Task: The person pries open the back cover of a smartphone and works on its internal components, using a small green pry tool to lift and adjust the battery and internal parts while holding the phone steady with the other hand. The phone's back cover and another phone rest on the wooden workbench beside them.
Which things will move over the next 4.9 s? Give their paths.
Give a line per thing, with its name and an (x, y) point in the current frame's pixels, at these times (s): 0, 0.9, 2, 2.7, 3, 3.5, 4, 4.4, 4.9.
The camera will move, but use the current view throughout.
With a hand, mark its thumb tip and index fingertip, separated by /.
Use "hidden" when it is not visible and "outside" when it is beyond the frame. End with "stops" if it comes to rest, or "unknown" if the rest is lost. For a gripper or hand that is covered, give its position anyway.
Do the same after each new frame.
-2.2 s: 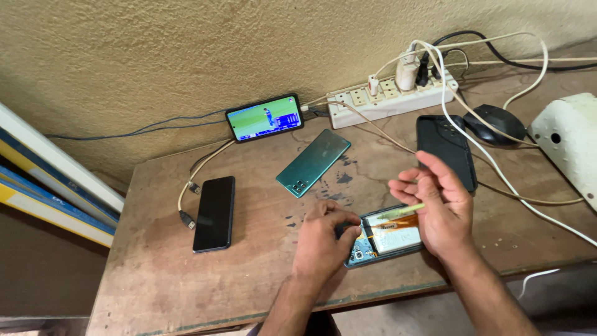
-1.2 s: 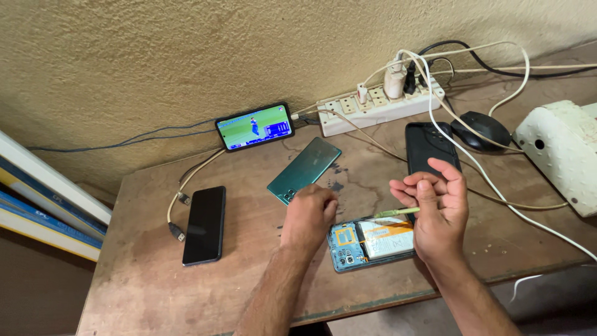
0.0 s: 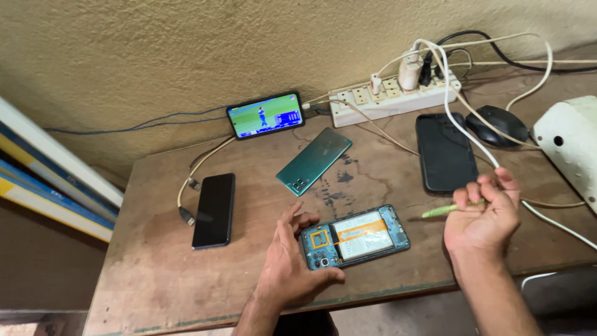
small green screwdriver: (448, 209) (413, 189) (389, 190) stops
left hand: (341, 278)/(293, 205) (341, 272)/(297, 203) (344, 270)/(309, 207) stops
right hand: (490, 183)/(500, 170) (406, 186)/(427, 161) (385, 196)/(379, 176) (400, 186)/(389, 166) (394, 189)/(384, 175) (399, 185)/(389, 168) (399, 187)/(390, 170) (400, 190)/(392, 171) (396, 197)/(393, 164)

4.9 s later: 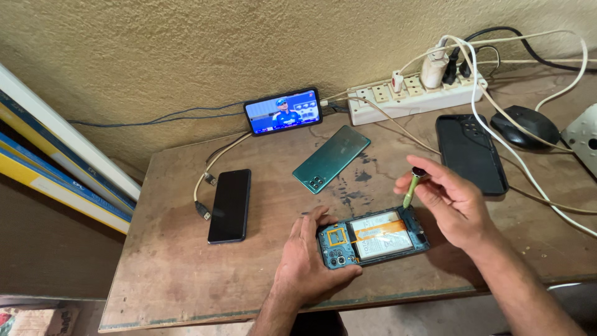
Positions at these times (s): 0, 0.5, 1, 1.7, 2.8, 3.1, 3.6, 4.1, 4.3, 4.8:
small green screwdriver: (411, 190) (444, 198) (432, 215) (434, 212) (432, 206) (432, 203) (431, 203) (432, 204) (434, 207) (455, 209)
right hand: (413, 198)/(412, 164) (446, 199)/(457, 166) (428, 218)/(437, 194) (429, 218)/(426, 191) (434, 205)/(429, 179) (437, 203)/(429, 181) (436, 205)/(427, 177) (442, 204)/(432, 182) (438, 205)/(431, 181) (453, 215)/(466, 180)

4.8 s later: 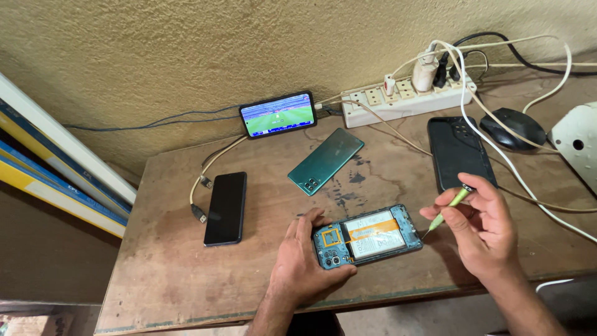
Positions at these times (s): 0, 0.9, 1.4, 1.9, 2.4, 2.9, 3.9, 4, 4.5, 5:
small green screwdriver: (448, 209) (425, 236) (436, 229) (433, 224) (435, 221) (431, 221) (442, 218) (443, 224) stops
right hand: (446, 215)/(458, 180) (425, 232)/(422, 217) (442, 228)/(436, 207) (441, 225)/(427, 206) (437, 225)/(429, 207) (438, 224)/(427, 211) (450, 225)/(445, 197) (445, 228)/(442, 201) (448, 226)/(441, 201) (441, 224)/(437, 204)

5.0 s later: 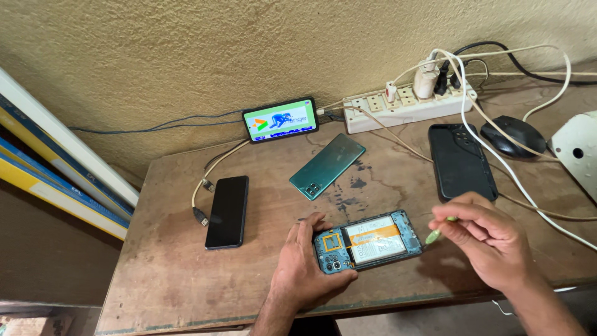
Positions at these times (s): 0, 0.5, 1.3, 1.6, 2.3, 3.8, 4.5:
opened smartphone with exposed battery: (368, 243) (368, 242) (364, 242) (355, 233) (354, 193) (356, 258) (355, 256)
small green screwdriver: (438, 231) (431, 226) (441, 190) (439, 190) (435, 192) (409, 215) (381, 223)
left hand: (351, 275)/(318, 213) (351, 275)/(319, 214) (364, 271)/(337, 210) (353, 247)/(343, 221) (343, 209)/(362, 187) (348, 258)/(350, 247) (350, 257)/(353, 242)
right hand: (441, 230)/(438, 210) (438, 228)/(428, 208) (456, 176)/(461, 155) (451, 177)/(456, 156) (447, 178)/(452, 158) (394, 223)/(399, 218) (400, 226)/(396, 222)

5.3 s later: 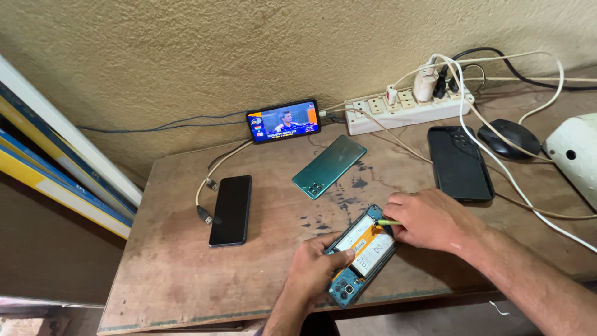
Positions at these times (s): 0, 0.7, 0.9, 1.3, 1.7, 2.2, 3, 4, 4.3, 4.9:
opened smartphone with exposed battery: (360, 254) (367, 254) (355, 223) (341, 203) (340, 201) (339, 237) (367, 255) (362, 251) stops
small green screwdriver: (390, 223) (427, 180) (452, 174) (441, 181) (440, 180) (430, 181) (431, 188) (415, 193) stops
left hand: (353, 254)/(355, 240) (359, 254)/(357, 238) (344, 232)/(338, 210) (351, 221)/(353, 200) (350, 217)/(356, 197) (329, 238)/(327, 219) (376, 282)/(358, 226) (380, 218)/(377, 216) (383, 222)/(380, 214) (389, 230)/(378, 205)
right hand: (398, 231)/(395, 219) (426, 186)/(412, 185) (444, 179)/(429, 182) (430, 190)/(420, 191) (430, 191)/(420, 190) (423, 194)/(410, 186) (424, 191)/(438, 161) (412, 197)/(428, 164) (410, 196)/(425, 164) (407, 198)/(422, 163)

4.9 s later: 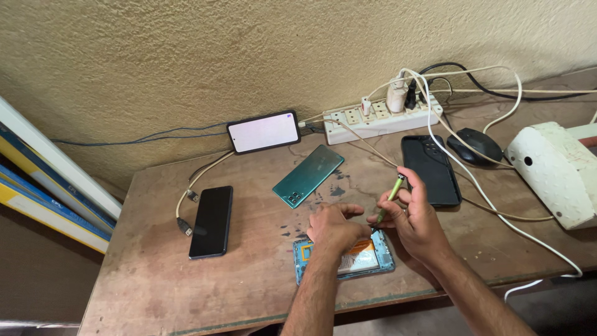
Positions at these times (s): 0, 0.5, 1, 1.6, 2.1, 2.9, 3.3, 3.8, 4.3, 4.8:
small green screwdriver: (389, 200) (387, 203) (382, 216) (386, 209) (387, 209) (390, 198) (392, 197) (390, 200) (390, 206) (397, 217)
left hand: (369, 236)/(359, 211) (370, 236)/(358, 209) (372, 233)/(359, 208) (371, 235)/(359, 209) (368, 237)/(359, 210) (369, 243)/(363, 216) (370, 235)/(369, 229) (365, 229)/(363, 225) stops
right hand: (385, 204)/(399, 170) (383, 211)/(396, 175) (372, 229)/(384, 197) (381, 224)/(389, 186) (386, 220)/(393, 182) (391, 201)/(399, 168) (391, 198)/(399, 166) (389, 201)/(400, 168) (380, 215)/(401, 186) (392, 223)/(407, 190)

